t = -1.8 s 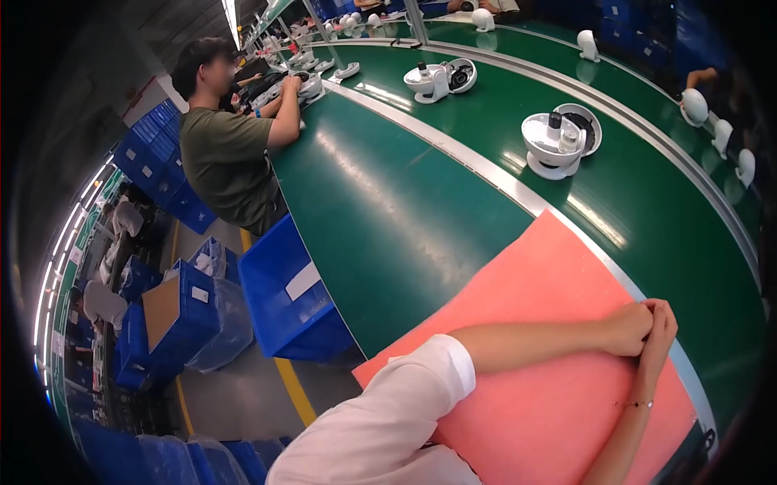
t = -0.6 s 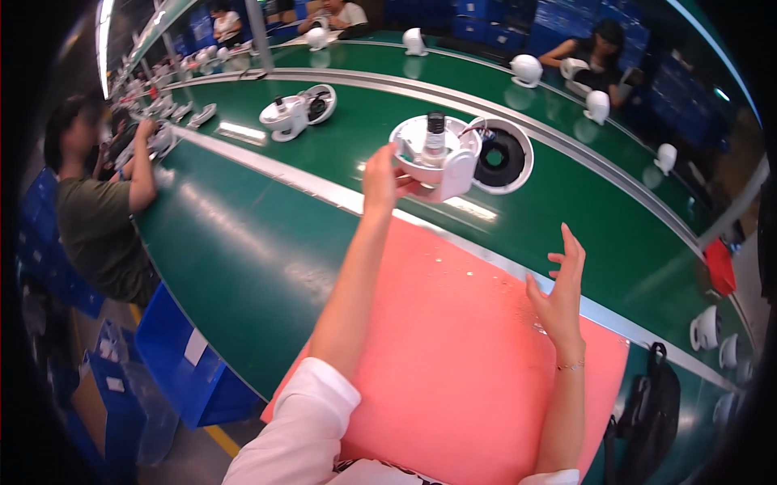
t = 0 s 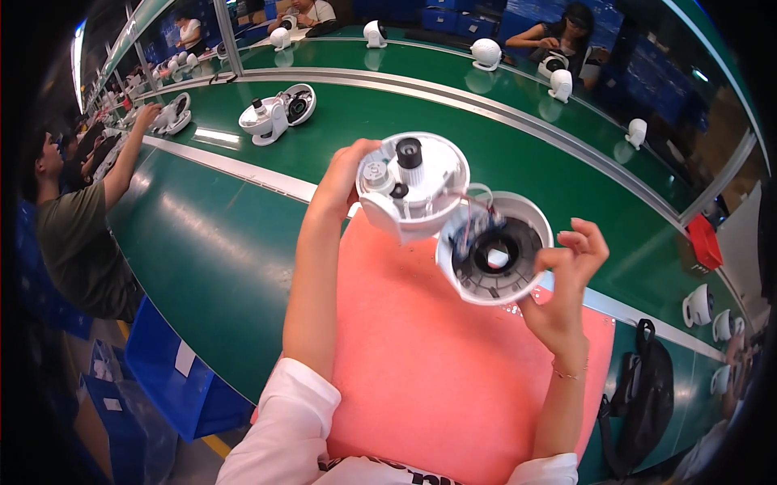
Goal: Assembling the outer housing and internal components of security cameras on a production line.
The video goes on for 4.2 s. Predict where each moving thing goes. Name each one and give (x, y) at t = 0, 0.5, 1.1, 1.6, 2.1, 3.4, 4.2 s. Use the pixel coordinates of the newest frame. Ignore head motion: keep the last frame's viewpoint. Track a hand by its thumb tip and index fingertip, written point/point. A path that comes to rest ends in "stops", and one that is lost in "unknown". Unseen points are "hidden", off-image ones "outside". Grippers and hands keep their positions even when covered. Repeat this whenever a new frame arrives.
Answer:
white dome security camera with black face: (443, 212) (467, 347) (456, 353) (441, 373) (428, 390) (337, 448) (550, 278)
left hand: (374, 140)/(388, 153) (492, 287)/(483, 300) (426, 399)/(412, 333) (399, 397)/(354, 377) (397, 401)/(336, 386) (323, 465)/(323, 341) (351, 138)/(437, 147)
right hand: (516, 281)/(535, 267) (518, 384)/(525, 338) (495, 364)/(493, 313) (475, 325)/(485, 347) (449, 365)/(472, 337) (327, 452)/(394, 363) (437, 326)/(569, 217)

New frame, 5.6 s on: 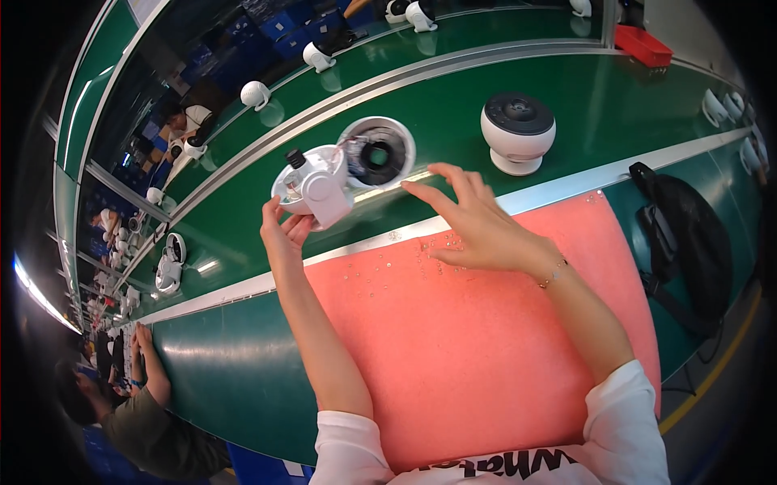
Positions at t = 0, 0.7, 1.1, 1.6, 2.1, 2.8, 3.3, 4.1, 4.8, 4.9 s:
white dome security camera with black face: (336, 176) (417, 336) (382, 362) (374, 355) (355, 358) (328, 374) (315, 384) (300, 387) (177, 309) (184, 302)
left hand: (273, 196)/(287, 199) (397, 266)/(418, 246) (381, 238)/(392, 248) (366, 385)/(348, 364) (343, 378)/(311, 385) (330, 387)/(308, 399) (322, 392)/(299, 404) (300, 386)/(324, 358) (166, 315)/(199, 272) (174, 304)/(204, 263)
right hand: (440, 246)/(413, 196) (446, 336)/(440, 283) (492, 365)/(453, 324) (421, 346)/(457, 317) (379, 301)/(435, 305) (349, 394)/(330, 357) (340, 409)/(291, 404) (296, 347)/(336, 328) (205, 360)/(209, 266) (219, 340)/(225, 256)

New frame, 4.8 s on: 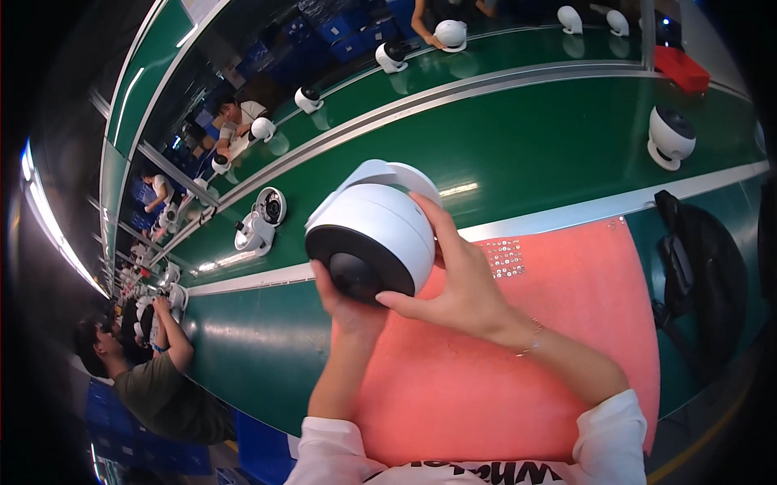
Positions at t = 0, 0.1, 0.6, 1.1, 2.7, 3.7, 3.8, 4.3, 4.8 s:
white dome security camera with black face: (371, 235) (383, 228) (506, 173) (466, 175) stops
white dome security camera with black face: (259, 223) (259, 223) (259, 223) (259, 223) (265, 219) (321, 301) (329, 331) (301, 344) (292, 343)
left hand: (302, 260)/(343, 224) (319, 248)/(353, 215) (465, 217)/(459, 206) (453, 252)/(462, 250) (260, 232)/(270, 233) (338, 248)/(356, 246) (376, 300)/(392, 302) (299, 308)/(313, 302) (310, 365)/(294, 361)
right hand: (384, 304)/(420, 195) (393, 285)/(427, 193) (511, 170)/(506, 176) (439, 237)/(434, 244) (402, 271)/(399, 264) (361, 282)/(370, 251) (343, 309)/(352, 283) (341, 341)/(369, 311) (326, 320)/(366, 319)

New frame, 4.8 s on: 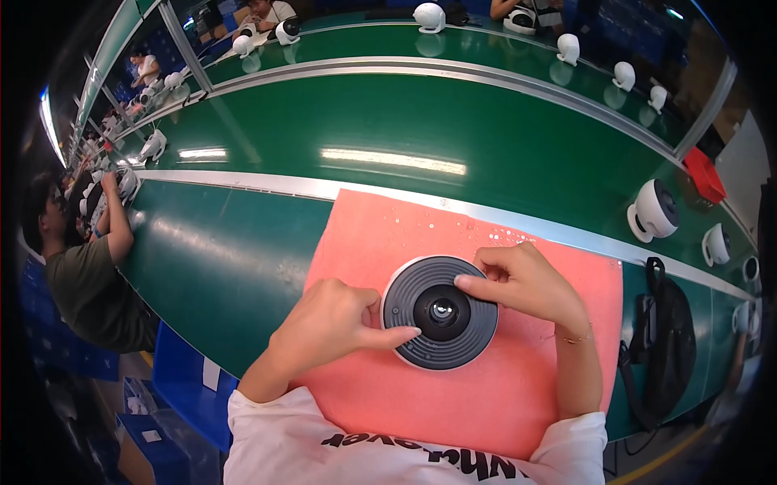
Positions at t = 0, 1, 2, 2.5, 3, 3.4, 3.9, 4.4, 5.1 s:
white dome security camera with black face: (439, 312) (420, 308) (401, 290) (463, 227) (555, 176) (569, 169) (635, 195) stops
left hand: (410, 336)/(366, 323) (390, 328)/(349, 317) (392, 330)/(383, 256) (383, 294)/(383, 184) (401, 144)/(439, 131) (499, 210)/(497, 203) (477, 264)/(483, 248) stops
right hand: (460, 283)/(496, 291) (433, 331)/(401, 314) (405, 295)/(426, 237) (437, 294)/(468, 174) (468, 222)/(531, 149) (570, 174)/(560, 175) (473, 224)/(473, 222) stops

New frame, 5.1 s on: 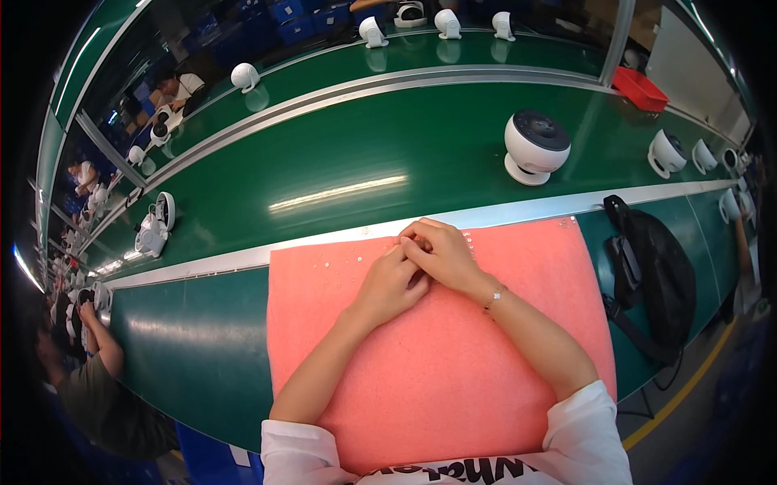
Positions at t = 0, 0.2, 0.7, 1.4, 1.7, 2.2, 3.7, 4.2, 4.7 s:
left hand: (426, 278)/(426, 262) (427, 277)/(427, 262) (425, 276)/(427, 259) (425, 272)/(427, 256) (424, 269)/(426, 254) (422, 267)/(422, 252) (412, 263)/(413, 250) (410, 263)/(410, 250) unknown
right hand: (405, 241)/(405, 241) (407, 241)/(406, 241) (408, 240)/(408, 240) (408, 236)/(408, 237) (407, 235)/(408, 236) (404, 233)/(404, 234) (394, 232)/(395, 232) stops

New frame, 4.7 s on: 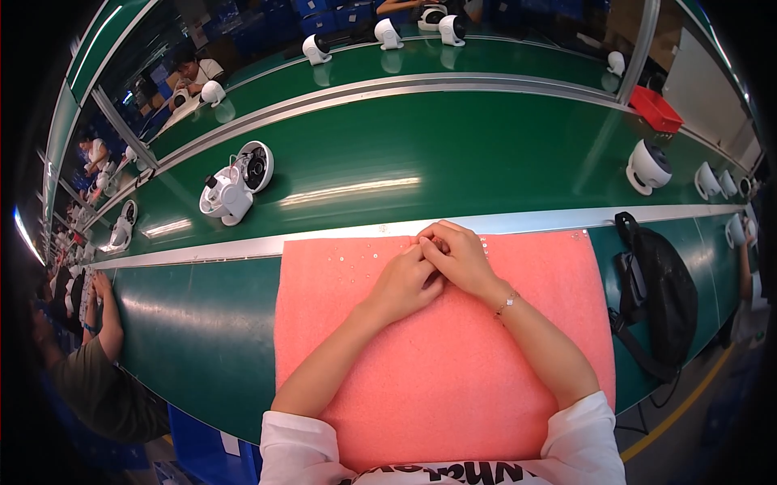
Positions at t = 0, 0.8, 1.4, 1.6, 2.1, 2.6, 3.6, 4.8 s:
white dome security camera with black face: (234, 186) (231, 185) (248, 163) (285, 156) (305, 160) (378, 250) (402, 316) (414, 317)
right hand: (424, 242)/(424, 243) (394, 261)/(394, 258) (394, 255)/(381, 227) (402, 256)/(373, 213) (443, 257)/(393, 227) (477, 275)/(475, 216) (437, 277)/(457, 288) (437, 243)/(465, 271)

